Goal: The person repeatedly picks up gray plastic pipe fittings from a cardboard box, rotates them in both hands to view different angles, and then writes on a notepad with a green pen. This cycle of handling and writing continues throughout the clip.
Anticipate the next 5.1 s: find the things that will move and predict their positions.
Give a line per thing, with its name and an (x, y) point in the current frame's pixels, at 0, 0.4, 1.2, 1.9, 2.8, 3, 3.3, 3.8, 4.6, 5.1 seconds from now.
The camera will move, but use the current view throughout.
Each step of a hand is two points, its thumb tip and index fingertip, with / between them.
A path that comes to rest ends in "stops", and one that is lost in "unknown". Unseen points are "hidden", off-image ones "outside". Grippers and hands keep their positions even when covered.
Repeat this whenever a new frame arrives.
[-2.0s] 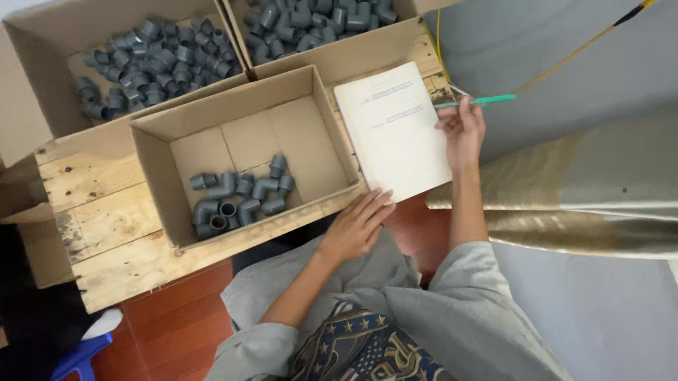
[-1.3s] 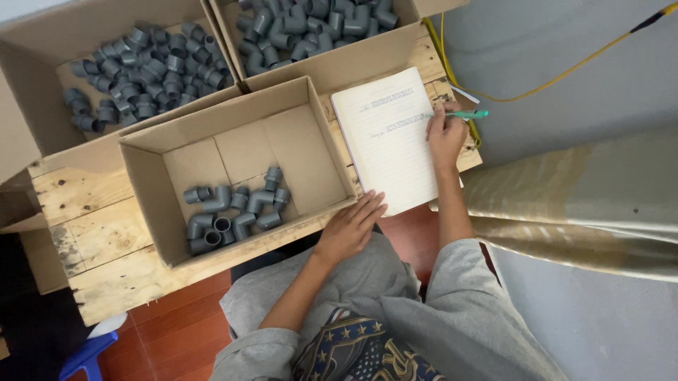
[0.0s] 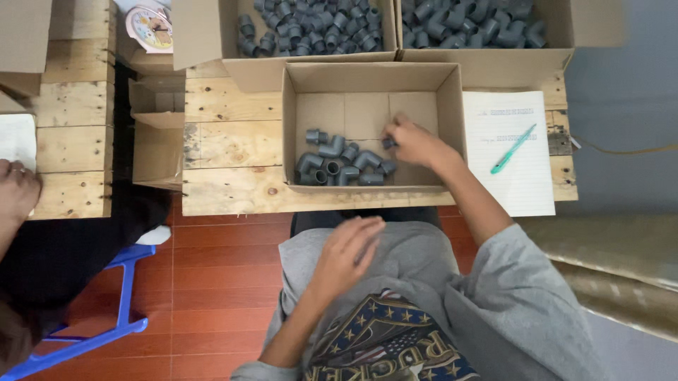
gray straight pipe fitting: (390, 141) (372, 145) (374, 143) (364, 139) (359, 129) (363, 131) (365, 139) (367, 138) (345, 34) outside
left hand: (380, 241)/(387, 225) (381, 155)/(376, 127) (375, 152)/(371, 130) (370, 146)/(362, 126) (357, 131)/(349, 110) (356, 132)/(357, 112) (357, 133)/(365, 124) (383, 155)/(371, 118) (344, 17)/(347, 26) (405, 118)/(402, 97)
right hand: (392, 150)/(385, 137) (380, 139)/(375, 121) (389, 121)/(367, 129) (396, 127)/(389, 120) (363, 149)/(365, 115) (362, 149)/(364, 116) (366, 145)/(365, 133) (385, 126)/(371, 149) (373, 131)/(372, 150) (445, 134)/(439, 135)

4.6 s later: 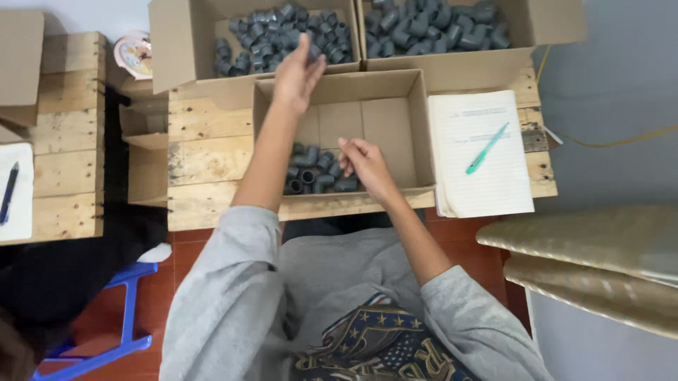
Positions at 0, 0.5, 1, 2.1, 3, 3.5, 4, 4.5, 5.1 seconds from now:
green pen: (486, 149) (486, 149) (487, 156) (535, 121) (461, 133) stops
gray straight pipe fitting: (312, 51) (335, 5) (335, 5) (335, 5) hidden hidden hidden hidden hidden
gray straight pipe fitting: (325, 160) (325, 160) (325, 160) (325, 160) (325, 160) (316, 166) (311, 158) (319, 159) (310, 160)
left hand: (304, 36)/(312, 44) (361, 128)/(359, 107) (452, 231)/(467, 218) (423, 228)/(449, 209) (414, 260)/(423, 243) (356, 255)/(359, 241) (322, 173)/(309, 140) (320, 171)/(318, 149) (318, 170)/(306, 147)
right hand: (340, 141)/(341, 159) (409, 140)/(404, 141) (489, 150)/(494, 129) (512, 110)/(511, 110) (465, 130)/(471, 103) (314, 174)/(313, 156) (314, 159)/(312, 149) (317, 171)/(324, 149) (337, 142)/(311, 144)

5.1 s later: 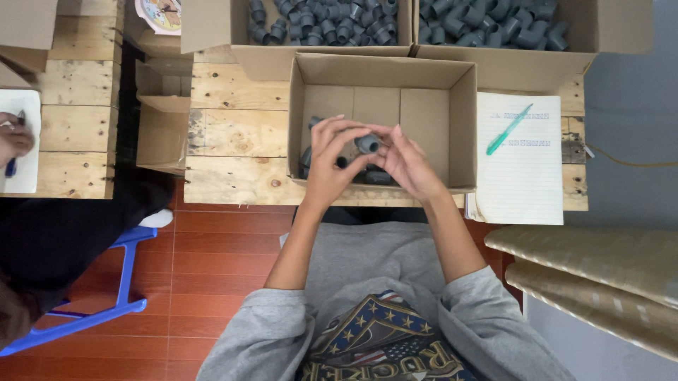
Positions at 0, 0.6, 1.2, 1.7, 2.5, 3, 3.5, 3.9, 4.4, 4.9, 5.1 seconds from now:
green pen: (509, 130) (509, 130) (509, 130) (509, 130) (509, 130) (509, 130) (509, 130) (506, 133) (621, 134) (605, 135) (603, 134)
gray straight pipe fitting: (367, 143) (365, 139) (367, 138) (373, 143) (370, 152) (348, 63) hidden hidden hidden hidden hidden
left hand: (374, 154)/(368, 129) (373, 152)/(364, 129) (377, 152)/(361, 149) (376, 155)/(364, 141) (384, 168)/(385, 137) (345, 52)/(344, 50) (319, 39)/(306, 31) (410, 187)/(419, 164) (471, 224)/(490, 215) (464, 223)/(481, 213) (463, 223)/(478, 212)
right hand: (398, 127)/(367, 125) (393, 133)/(380, 122) (370, 158)/(370, 120) (385, 135)/(377, 142) (379, 136)/(373, 138) (373, 139)/(366, 141) (397, 140)/(390, 134) (518, 126)/(530, 116) (594, 130)/(593, 124) (566, 119)/(575, 120) (569, 118)/(582, 116)

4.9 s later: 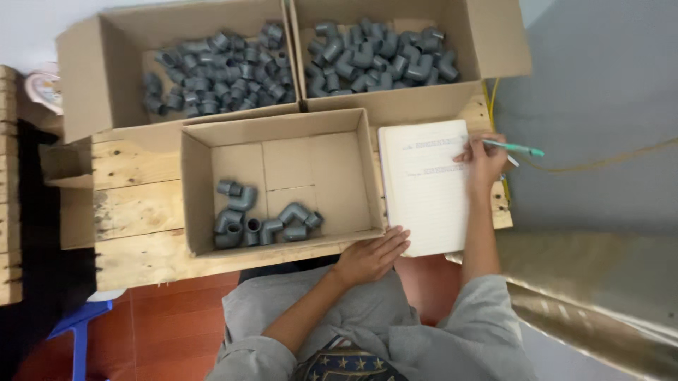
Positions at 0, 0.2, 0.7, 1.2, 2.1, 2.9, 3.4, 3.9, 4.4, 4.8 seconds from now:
green pen: (509, 146) (506, 145) (496, 145) (490, 143) (419, 181) (414, 180) stops
gray straight pipe fitting: (230, 188) (230, 188) (230, 188) (230, 188) (230, 188) (237, 198) (250, 212) (254, 220) (248, 212) (244, 215)
left hand: (392, 256)/(405, 244) (392, 256)/(403, 243) (393, 253)/(405, 242) (392, 254)/(404, 244) (336, 302)/(347, 292) (222, 267)/(215, 249) (256, 221)/(242, 201) (261, 230)/(247, 210) (256, 225)/(238, 206) (252, 221)/(235, 206)
right hand: (472, 136)/(479, 135) (474, 134)/(485, 131) (471, 136)/(471, 142) (469, 136)/(471, 142) (428, 155)/(440, 134) (235, 211)/(237, 178) (271, 212)/(261, 191) (275, 212)/(258, 189) (286, 203)/(275, 182) (289, 206)/(280, 187)

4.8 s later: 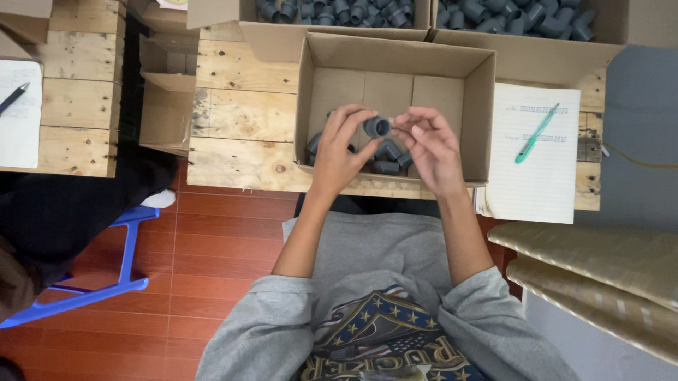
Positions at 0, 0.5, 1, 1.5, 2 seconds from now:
right hand: (418, 130)/(412, 109) (383, 146)/(382, 119) (389, 139)/(389, 115) (395, 129)/(386, 138) (393, 133)/(392, 135)

